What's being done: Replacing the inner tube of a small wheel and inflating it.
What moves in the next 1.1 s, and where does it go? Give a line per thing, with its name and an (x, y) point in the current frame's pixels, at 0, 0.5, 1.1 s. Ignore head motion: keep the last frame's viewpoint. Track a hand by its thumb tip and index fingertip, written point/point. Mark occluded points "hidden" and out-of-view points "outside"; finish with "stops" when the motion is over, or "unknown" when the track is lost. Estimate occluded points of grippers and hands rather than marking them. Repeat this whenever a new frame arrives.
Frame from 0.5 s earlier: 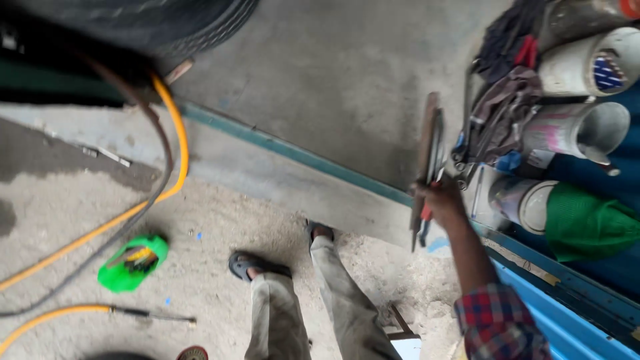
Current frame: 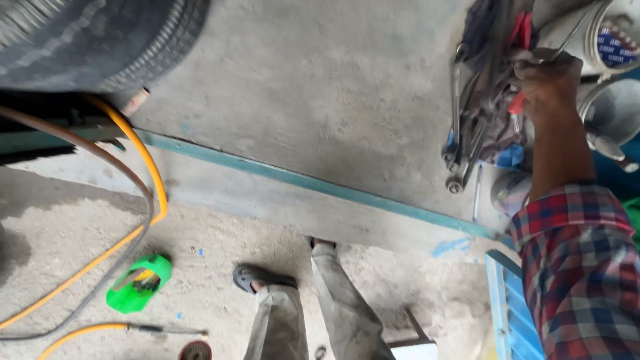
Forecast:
bunch of metal tire levers and red-handled screwdriver: (497, 80) (481, 93) (481, 93)
red tire pressure gauge with round dial: hidden (224, 324) outside
right hand: (540, 57)/(538, 55) (497, 164)/(477, 158) outside

